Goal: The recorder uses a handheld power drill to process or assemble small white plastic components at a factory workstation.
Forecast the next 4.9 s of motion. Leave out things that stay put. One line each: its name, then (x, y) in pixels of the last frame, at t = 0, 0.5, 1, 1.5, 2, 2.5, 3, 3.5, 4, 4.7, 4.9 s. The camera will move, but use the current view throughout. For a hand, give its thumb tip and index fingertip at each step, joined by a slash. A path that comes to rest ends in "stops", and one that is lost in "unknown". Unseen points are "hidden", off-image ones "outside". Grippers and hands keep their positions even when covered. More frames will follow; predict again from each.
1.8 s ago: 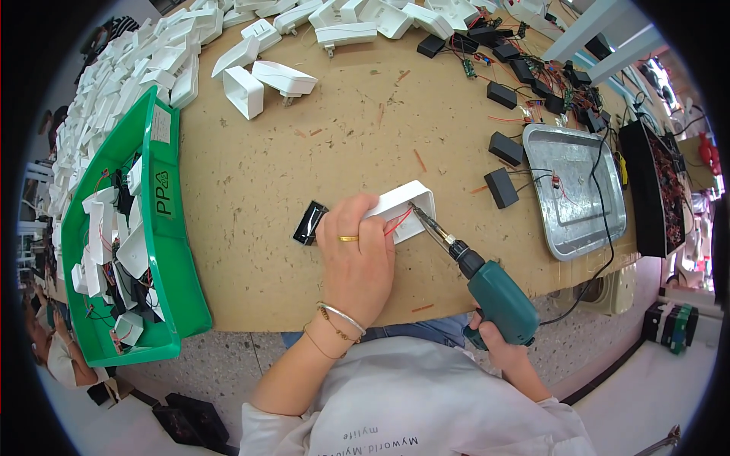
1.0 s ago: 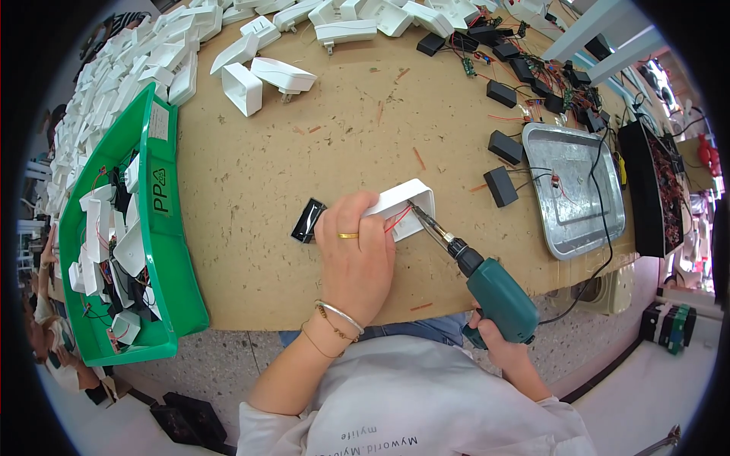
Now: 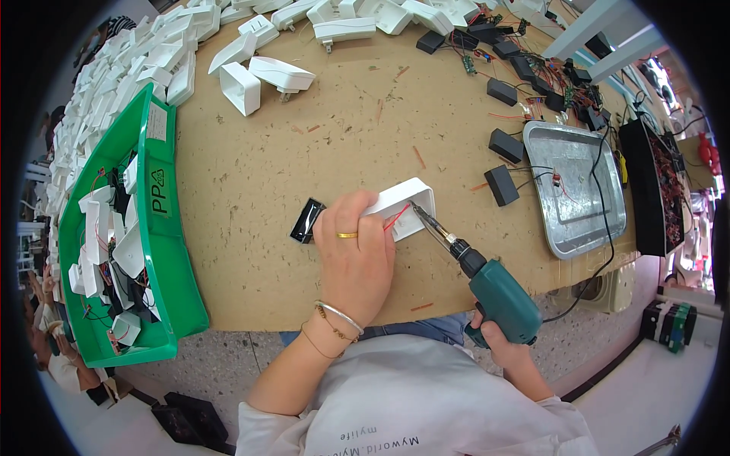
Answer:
green soldering gun: (494, 288) (508, 304) (514, 302) (512, 301) (510, 301) (503, 307) (491, 289) (490, 287) stops
left hand: (382, 223)/(377, 226) (382, 224)/(377, 225) (382, 224)/(377, 225) (398, 233)/(386, 214) (398, 254)/(385, 248) (392, 220)/(384, 217) stops
right hand: (475, 323)/(479, 299) (491, 340)/(489, 298) (504, 342)/(486, 298) (499, 345)/(484, 297) (503, 343)/(486, 294) (484, 338)/(487, 301) (470, 326)/(476, 296) (471, 325)/(474, 295) stops

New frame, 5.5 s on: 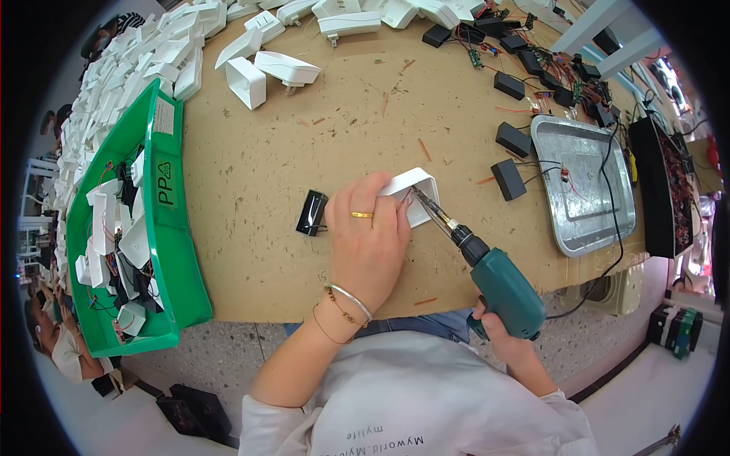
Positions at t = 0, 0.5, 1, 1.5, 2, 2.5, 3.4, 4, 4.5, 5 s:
green soldering gun: (497, 278) (507, 298) (519, 295) (517, 295) (500, 287) (500, 284) (498, 284) (509, 300) (523, 301) (525, 297)
black battery with wired circuit board: (311, 213) (311, 213) (311, 213) (311, 213) (311, 213) (311, 213) (311, 213) (311, 213) (311, 213) (230, 230)
left hand: (399, 209)/(391, 204) (399, 209)/(391, 206) (398, 208)/(391, 205) (406, 218)/(397, 212) (403, 216)/(395, 217) (405, 217)/(398, 217) (402, 215)/(395, 219) (402, 214)/(394, 217) (402, 216)/(395, 218) (396, 239)/(385, 186)
right hand: (475, 316)/(479, 303) (484, 332)/(486, 297) (507, 334)/(488, 286) (509, 333)/(489, 284) (479, 322)/(483, 293) (479, 321)/(484, 290) (478, 318)/(480, 304) (489, 335)/(489, 297) (511, 339)/(492, 288) (513, 336)/(490, 289)

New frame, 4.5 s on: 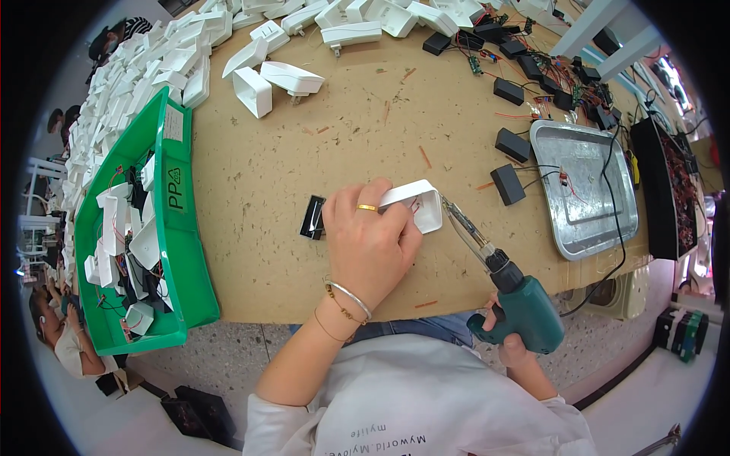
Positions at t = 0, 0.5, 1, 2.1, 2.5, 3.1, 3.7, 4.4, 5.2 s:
green soldering gun: (524, 304) (525, 300) (534, 282) (510, 291) (549, 272) (602, 291) (591, 279) (533, 246) (508, 222)
white plastic housing: (404, 209) (405, 213) (108, 196) hidden hidden hidden hidden hidden hidden
black battery with wired circuit board: (314, 217) (237, 233) (181, 247) hidden hidden hidden hidden hidden hidden
white plastic housing: (244, 56) (244, 56) (244, 56) (242, 59) (390, 191) (376, 167) stops
black battery with wired circuit board: (508, 185) (508, 185) (508, 185) (508, 185) (508, 185) hidden hidden (361, 266) (318, 263)
left hand: (404, 221)/(396, 223) (398, 244)/(386, 192) (122, 210)/(105, 203) (241, 60)/(232, 57) (371, 202)/(369, 171) (563, 187)/(570, 157) (387, 188)/(405, 187) (389, 317)/(405, 314) (368, 304)/(371, 299)
right hand: (511, 341)/(493, 292) (513, 338)/(491, 292) (523, 321)/(505, 277) (494, 325)/(482, 287) (546, 312)/(509, 269) (598, 322)/(579, 277) (593, 320)/(558, 269) (430, 308)/(459, 246) (420, 292)/(443, 223)

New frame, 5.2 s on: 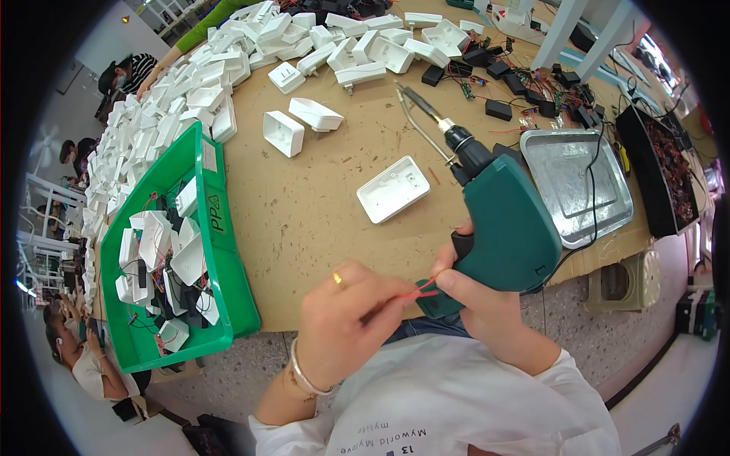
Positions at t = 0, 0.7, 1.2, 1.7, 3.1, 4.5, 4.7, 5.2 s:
green soldering gun: (504, 217) (541, 271) (511, 279) (509, 287) (510, 278) stops
white plastic housing: (392, 189) (416, 205) (419, 205) (420, 205) (427, 198) stops
black battery with wired circuit board: (354, 270) (326, 272) (329, 268) (329, 266) (336, 263) stops
left hand: (401, 293)/(403, 289) (411, 225)/(408, 222) (415, 220)/(414, 217) (419, 221)/(415, 215) (422, 213)/(419, 209) stops
right hand: (442, 280)/(454, 225) (513, 310)/(507, 272) (489, 313)/(489, 287) (490, 317)/(489, 289) (486, 310)/(492, 297) (491, 300)/(495, 297) (490, 303)/(494, 296) (490, 306)/(493, 279)

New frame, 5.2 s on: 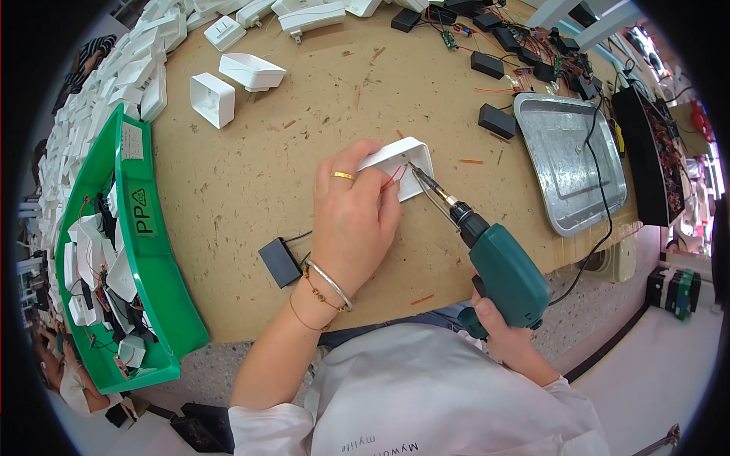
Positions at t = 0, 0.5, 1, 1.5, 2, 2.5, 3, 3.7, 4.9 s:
green soldering gun: (497, 262) (494, 261) (495, 261) (495, 261) (500, 264) (501, 267) (502, 280) (505, 297) (496, 278)
white plastic housing: (395, 170) (396, 171) (397, 171) (397, 171) (397, 170) (395, 170) (403, 181) (409, 178) (413, 167)
right hand: (473, 304)/(475, 267) (472, 300)/(476, 291) (472, 299)/(477, 289) (471, 300)/(476, 290) (476, 304)/(477, 271) (477, 307)/(475, 271) (476, 316)/(479, 295) (473, 327)/(478, 303) (464, 312)/(471, 298)

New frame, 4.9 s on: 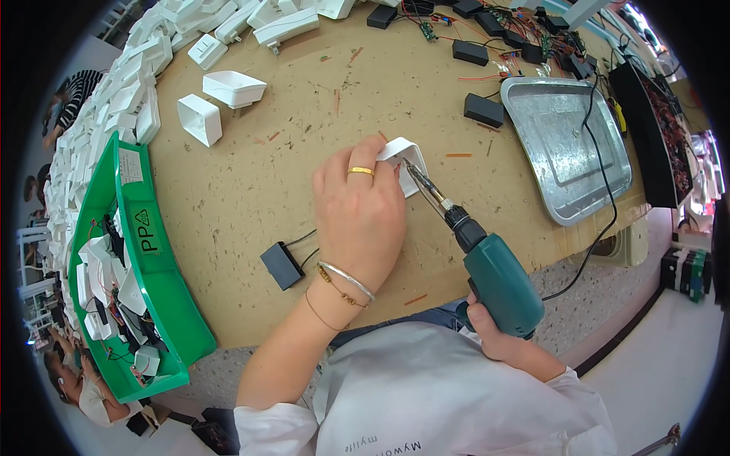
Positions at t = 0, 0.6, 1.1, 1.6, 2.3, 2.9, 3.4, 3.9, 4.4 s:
green soldering gun: (494, 272) (493, 275) (498, 280) (524, 293) (519, 296) (508, 291) (504, 288) (497, 270) (497, 266)
white plastic housing: (396, 168) (396, 166) (389, 173) (380, 187) (391, 184) (401, 180) stops
left hand: (390, 176)/(386, 175) (387, 178)/(384, 169) (384, 187)/(370, 180) (391, 224)/(389, 220) (392, 191)/(381, 198) (400, 187)/(392, 189) (395, 188)/(390, 189) stops
right hand: (462, 310)/(470, 294) (462, 311)/(470, 300) (466, 316)/(471, 300) (483, 325)/(485, 301) (481, 327)/(481, 305) (472, 321)/(477, 301) (469, 318)/(477, 295) (466, 306)/(474, 289) (466, 302)/(475, 280)

